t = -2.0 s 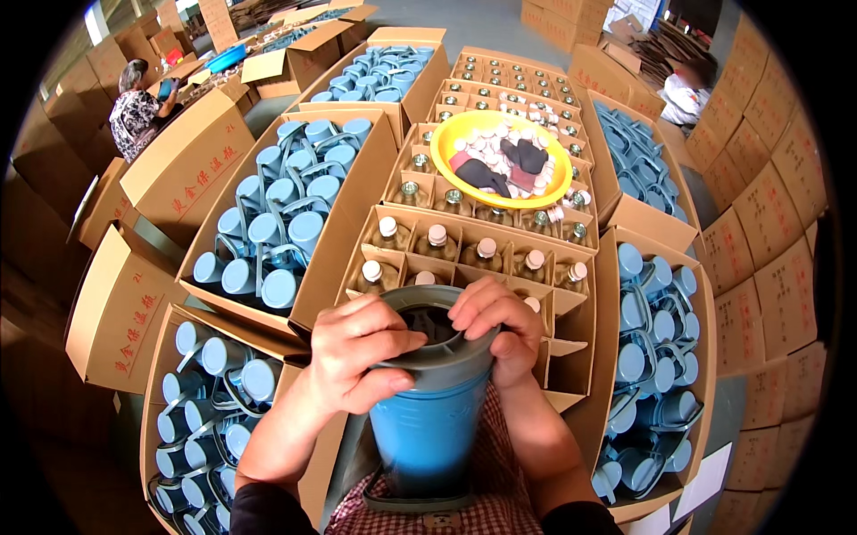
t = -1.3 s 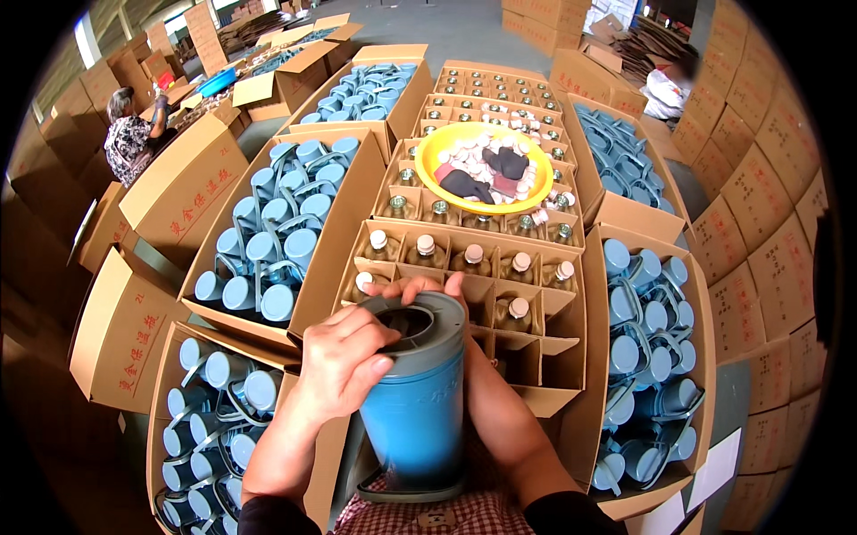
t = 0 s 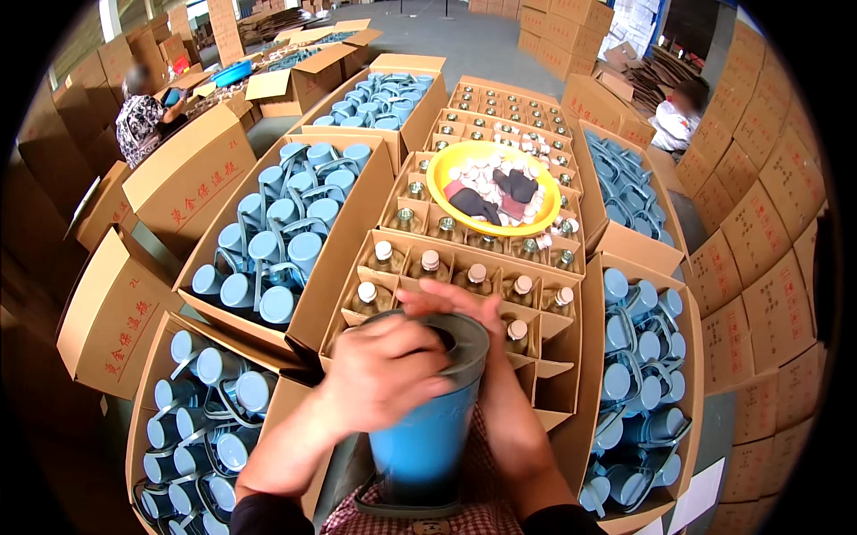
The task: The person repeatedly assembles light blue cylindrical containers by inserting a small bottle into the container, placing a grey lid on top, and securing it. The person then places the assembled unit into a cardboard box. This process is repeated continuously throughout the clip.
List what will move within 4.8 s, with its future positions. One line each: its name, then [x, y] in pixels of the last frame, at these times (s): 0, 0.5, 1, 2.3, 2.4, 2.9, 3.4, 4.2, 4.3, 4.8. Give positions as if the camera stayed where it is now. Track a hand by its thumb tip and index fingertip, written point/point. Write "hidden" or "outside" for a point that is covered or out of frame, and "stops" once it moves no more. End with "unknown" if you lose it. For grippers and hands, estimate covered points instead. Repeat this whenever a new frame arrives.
light blue thermos shell: [420, 425] [416, 416] [416, 419] [522, 461] [507, 450] [459, 416] [565, 394] [655, 450] [648, 442] [663, 428]
grey round lid: [428, 348] [421, 342] [422, 345] [570, 402] [563, 377] [479, 319] [592, 261] hidden hidden hidden
left hand: [454, 390]/[438, 360] [388, 373]/[396, 352] [409, 391]/[415, 368] [484, 465]/[479, 434] [463, 449]/[463, 424] [398, 417]/[400, 421] [505, 386]/[517, 388] [495, 429]/[504, 427] [492, 429]/[502, 428] [484, 426]/[493, 427]
right hand: [508, 295]/[419, 281] [516, 333]/[438, 309] [502, 327]/[441, 330] [577, 394]/[585, 383] [600, 370]/[602, 356] [504, 503]/[519, 492] [544, 529]/[559, 525] [703, 426]/[710, 429] [679, 418]/[687, 418] [674, 409]/[677, 415]

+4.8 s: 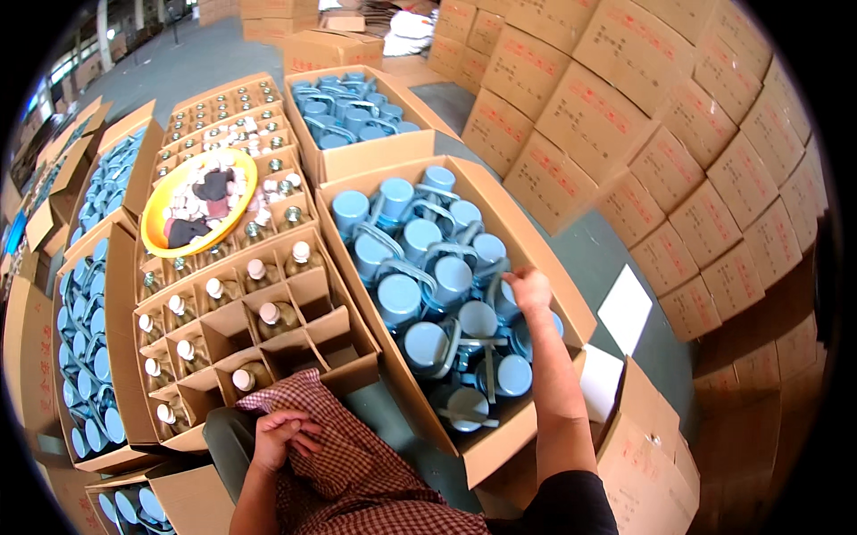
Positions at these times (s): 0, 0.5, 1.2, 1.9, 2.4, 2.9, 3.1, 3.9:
light blue thermos shell: hidden [534, 319] [333, 370] [247, 451] [173, 479] [160, 449] stops
grey round lid: hidden hidden [320, 205] [175, 393] [135, 413] [108, 384] [117, 335] [68, 348]
silver glass bottle with white stopper: [274, 318] [274, 318] [274, 318] [274, 318] [274, 318] [274, 318] [280, 318] [56, 339]
left hand: [295, 422]/[306, 417] [308, 420]/[320, 413] [296, 337]/[328, 337] [229, 410]/[247, 409] [112, 398]/[117, 370] [71, 399]/[82, 398] [74, 346]/[87, 331] [75, 303]/[89, 275]
right hand: [503, 275]/[514, 277] [511, 284]/[515, 291] [420, 533]/[434, 509] [158, 369]/[157, 345] [114, 386]/[126, 410] [204, 329]/[205, 321] [283, 328]/[276, 318] [105, 415]/[70, 407]

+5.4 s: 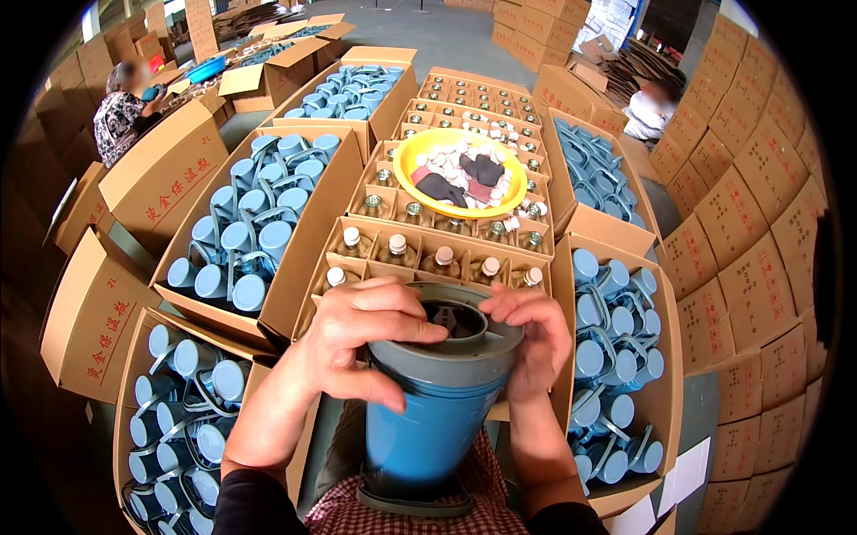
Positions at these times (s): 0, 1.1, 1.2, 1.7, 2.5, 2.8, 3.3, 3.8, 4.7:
light blue thermos shell: [426, 417] [408, 397] [410, 397] [428, 410] [425, 413] [424, 399] [429, 428] [440, 466] [390, 382]
grey round lid: [445, 329] [416, 318] [420, 317] [451, 324] [438, 315] [439, 324] [446, 356] [474, 462] [379, 285]
left hand: [413, 408]/[439, 330] [408, 379]/[403, 318] [417, 379]/[411, 316] [463, 359]/[446, 331] [483, 355]/[468, 335] [416, 347]/[421, 327] [371, 317]/[403, 309] [473, 356]/[486, 372] [348, 383]/[364, 389]
right hand: [548, 350]/[508, 320] [499, 267]/[456, 291] [497, 263]/[456, 286] [522, 272]/[452, 252] [526, 270]/[442, 248] [534, 285]/[453, 278] [513, 356]/[462, 356] [482, 463]/[474, 435] [477, 491]/[484, 474]

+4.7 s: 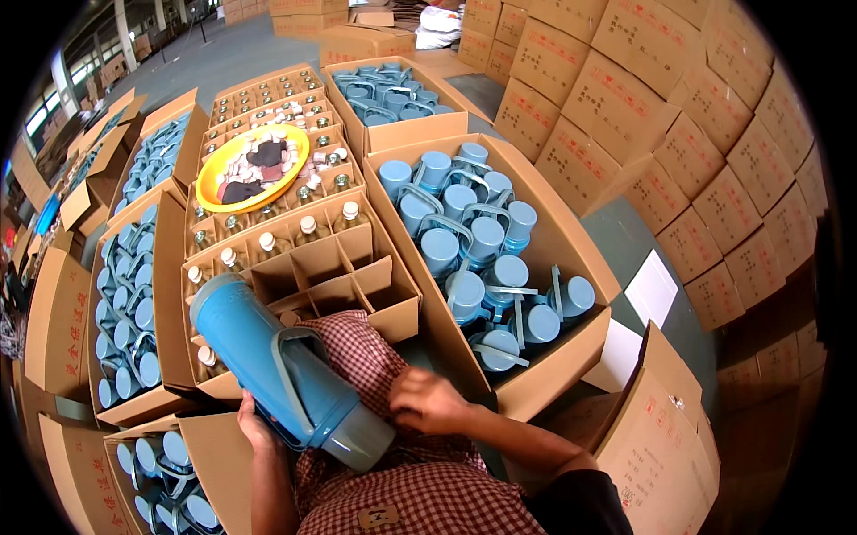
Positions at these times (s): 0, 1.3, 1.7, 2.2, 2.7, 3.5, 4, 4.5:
light blue thermos shell: [284, 370] [554, 242] [569, 250] [551, 279] hidden hidden hidden hidden
light blue thermos shell: hidden hidden hidden hidden [472, 257] [478, 231] [483, 203] [447, 217]
grey round lid: [218, 294] [497, 194] hidden hidden hidden hidden hidden hidden
open cardboard box of blue thermoses: [171, 479] [171, 479] [171, 479] [171, 479] [171, 479] outside outside outside
left hand: [245, 388]/[259, 386] [326, 335]/[338, 333] [318, 344]/[328, 343] [318, 350]/[328, 350] [321, 348]/[329, 344] [209, 402]/[206, 407] [232, 460]/[229, 468] [240, 453]/[235, 457]
right hand: [401, 421]/[393, 402] [634, 282]/[631, 289] [627, 215]/[632, 224] [548, 281]/[548, 274] [464, 248]/[474, 235] [492, 179]/[499, 178] [510, 138]/[519, 135] unknown

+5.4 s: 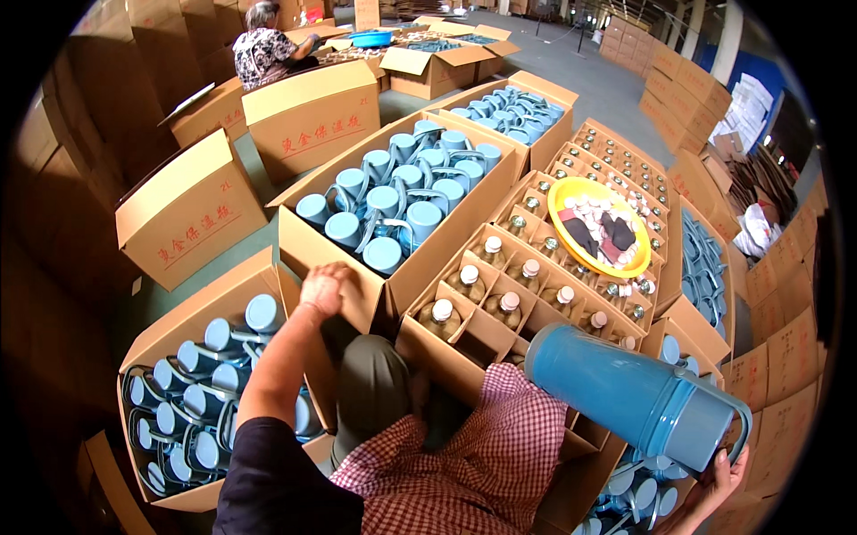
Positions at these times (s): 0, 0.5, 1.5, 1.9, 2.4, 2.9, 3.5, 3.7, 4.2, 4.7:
light blue thermos shell: [629, 396] [634, 400] [432, 306] [515, 407] [493, 386] [485, 377] stops
grey round lid: [544, 354] [550, 360] [366, 173] [573, 346] [517, 315] [480, 234] [469, 264] [459, 201] [426, 283] [504, 227]
silver glass bottle with white stopper: [528, 370] [528, 370] [528, 370] hidden hidden hidden [593, 284] [553, 229] [585, 286] [555, 353]
open cardboard box of blue thermoses: [399, 198] [392, 204] [383, 218] stops
left hand: [337, 295]/[346, 272] [385, 306]/[378, 300] [440, 292]/[460, 296] [492, 372]/[492, 388] [459, 304]/[486, 288] [450, 194]/[461, 207] [489, 279]/[517, 286] [505, 212]/[541, 218] [515, 280]/[521, 287] [466, 214]/[463, 197]
right hand: [722, 452]/[734, 433] [721, 452]/[730, 444] [523, 472]/[509, 466] [637, 405]/[653, 370] [589, 306]/[536, 266] [513, 375]/[513, 364] [602, 278]/[619, 217] [567, 293]/[558, 233] [645, 283]/[616, 218] [588, 330]/[574, 298]

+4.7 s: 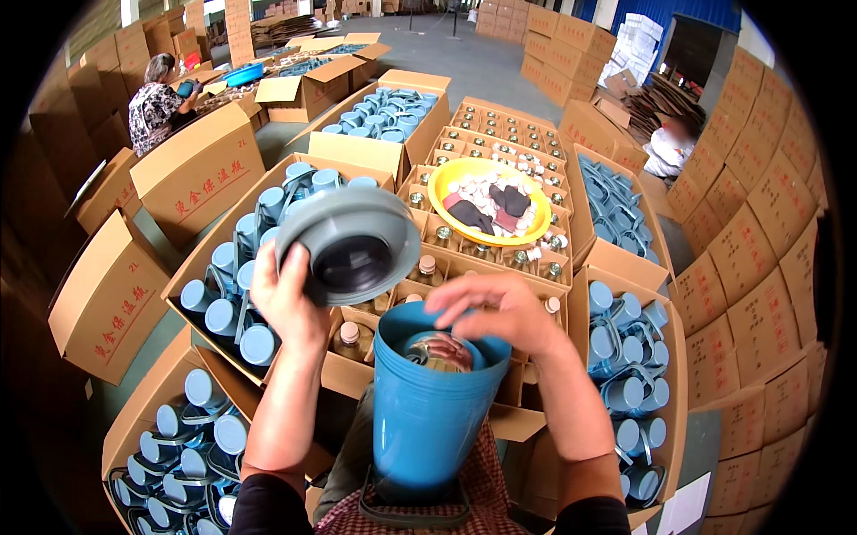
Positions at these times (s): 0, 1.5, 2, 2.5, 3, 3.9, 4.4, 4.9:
light blue thermos shell: [428, 404] [412, 406] [421, 411] [410, 398] [399, 386] [428, 468] [450, 410] [391, 414]
grey round lid: [348, 247] [418, 330] [444, 323] [455, 327] [466, 331] [464, 470] [473, 340] [336, 326]
left hand: [303, 250]/[303, 230] [416, 377]/[407, 333] [470, 366]/[460, 338] [470, 353]/[461, 324] [460, 362]/[435, 346] [499, 366]/[519, 366] [434, 368]/[451, 364] [337, 394]/[362, 387]
right hand: [467, 321]/[445, 293] [492, 295]/[445, 301] [511, 275]/[445, 255] [494, 279]/[436, 268] [483, 268]/[448, 257] [496, 461]/[434, 469] [545, 415]/[542, 352] [475, 515]/[473, 507]

